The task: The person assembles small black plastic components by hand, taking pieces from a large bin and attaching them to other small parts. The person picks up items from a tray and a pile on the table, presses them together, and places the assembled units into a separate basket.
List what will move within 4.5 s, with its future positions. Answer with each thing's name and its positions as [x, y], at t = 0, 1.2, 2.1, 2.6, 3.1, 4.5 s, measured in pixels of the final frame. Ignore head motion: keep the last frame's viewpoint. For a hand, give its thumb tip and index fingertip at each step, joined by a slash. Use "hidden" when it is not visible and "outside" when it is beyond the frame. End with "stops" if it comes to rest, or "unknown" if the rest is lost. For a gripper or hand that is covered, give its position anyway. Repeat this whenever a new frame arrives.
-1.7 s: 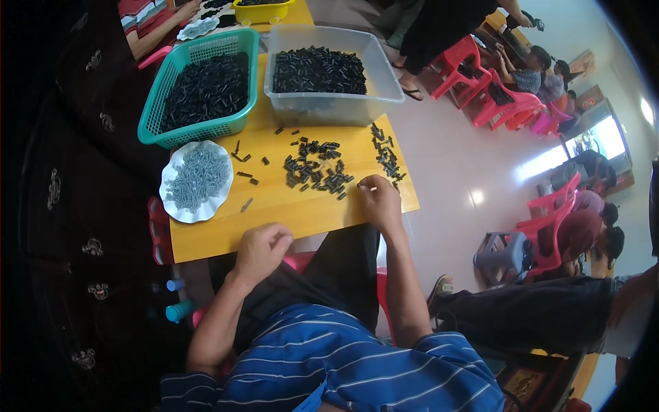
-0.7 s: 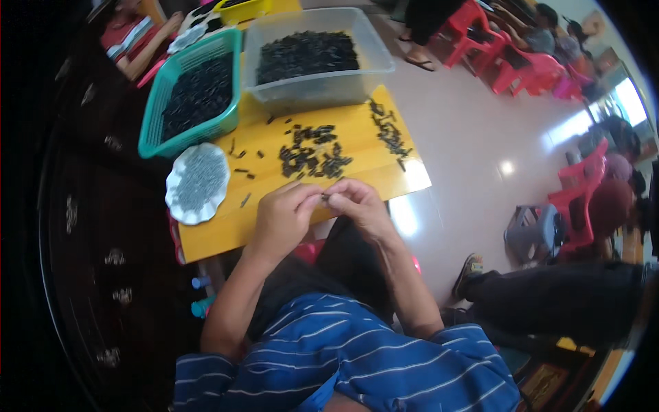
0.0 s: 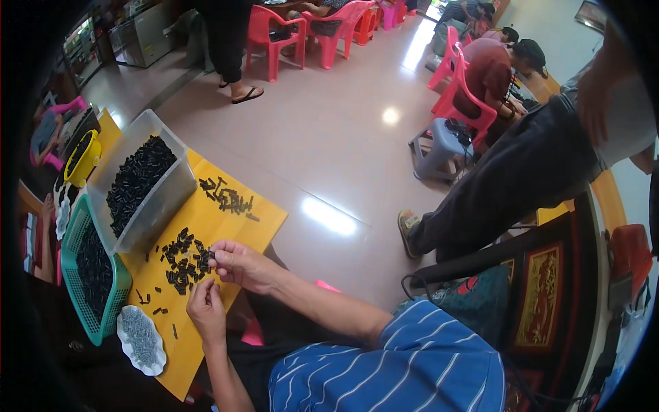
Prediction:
small black plastic sleeve: [211, 254] [233, 227] [232, 229] [231, 229] [230, 229] [225, 239]
left hand: [213, 284]/[212, 277] [212, 273]/[210, 266] [209, 277]/[205, 271] [206, 265]/[201, 258] [209, 248]/[206, 244] [193, 284]/[191, 280]
right hand: [218, 249]/[214, 248] [237, 227]/[233, 222] [236, 227]/[233, 224] [237, 227]/[234, 224] [235, 228]/[232, 225] [228, 237]/[226, 235]

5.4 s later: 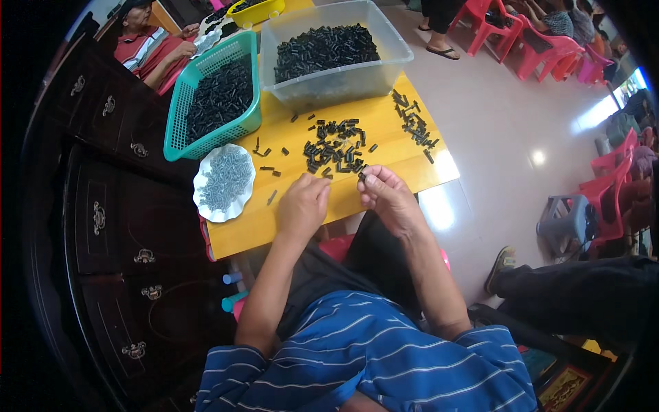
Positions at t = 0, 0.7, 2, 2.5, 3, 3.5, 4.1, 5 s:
small black plastic sleeve: [362, 177] [351, 187] [335, 204] [335, 197] [335, 202] [316, 203] hidden hidden
small black plastic insert: [327, 177] [326, 189] [331, 204] [335, 193] [334, 199] [315, 199] hidden hidden
left hand: [327, 186]/[327, 180] [322, 188]/[322, 183] [323, 201]/[327, 196] [337, 207]/[332, 177] [340, 207]/[338, 189] [316, 210]/[313, 193] [264, 146]/[264, 135] [331, 187]/[331, 179]
right hand: [369, 174]/[365, 173] [357, 185]/[354, 183] [339, 200]/[339, 199] [342, 194]/[339, 197] [349, 187]/[334, 198] [358, 181]/[346, 191] [345, 190]/[340, 203] [334, 207]/[332, 218]

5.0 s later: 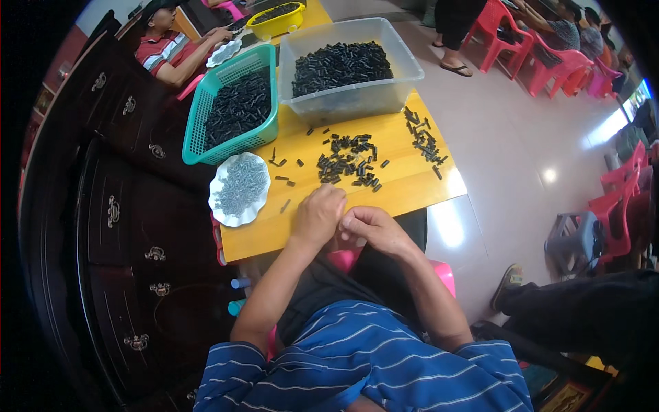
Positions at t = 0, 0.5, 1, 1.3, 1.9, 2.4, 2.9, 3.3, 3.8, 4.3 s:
small black plastic sleeve: hidden [348, 208] [359, 200] [355, 200] [352, 201] [355, 201] [356, 204] [358, 198] [358, 199] [353, 210]
left hand: [343, 199]/[343, 192] [347, 209]/[346, 196] [352, 176]/[353, 171] [353, 157]/[351, 157] [350, 156]/[345, 155] [346, 195]/[341, 193] [351, 202]/[349, 200] [347, 199]/[347, 199] [349, 197]/[348, 192] [347, 210]/[350, 198]
right hand: [344, 218]/[342, 229] [354, 203]/[349, 207] [365, 191]/[360, 197] [359, 196]/[355, 198] [356, 198]/[354, 199] [360, 196]/[355, 198] [360, 197]/[355, 203] [364, 193]/[360, 197] [364, 191]/[360, 195] [356, 201]/[354, 208]

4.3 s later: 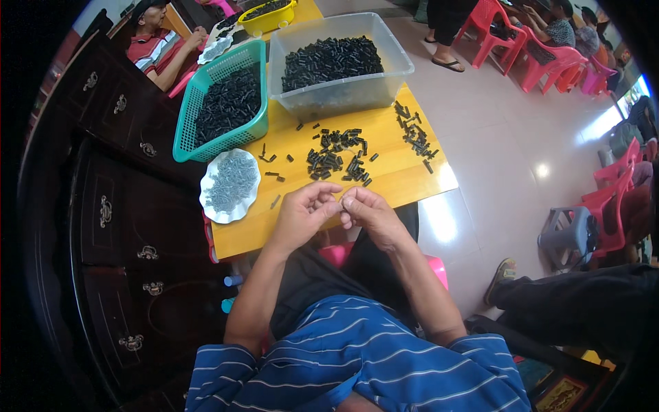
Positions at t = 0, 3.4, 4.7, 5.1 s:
small black plastic sleeve: [343, 204] hidden [333, 214] [332, 215]
small black plastic insert: hidden [307, 205] [325, 214] [327, 215]
left hand: [337, 204]/[340, 192] [311, 219]/[311, 213] [318, 213]/[317, 207] [320, 215]/[319, 210]

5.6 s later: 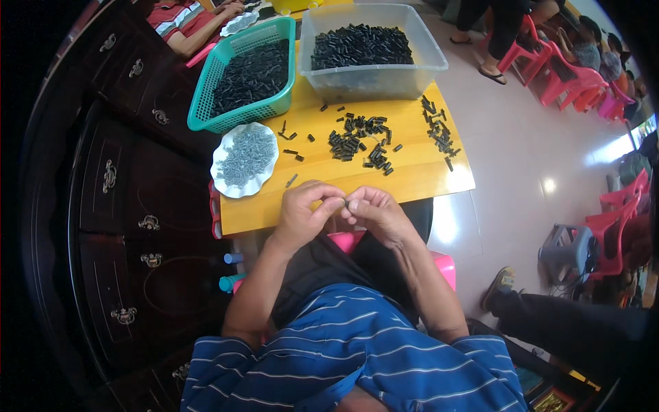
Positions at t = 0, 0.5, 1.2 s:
left hand: [338, 198]/[338, 192] [351, 208]/[352, 176] [349, 204]/[354, 185]

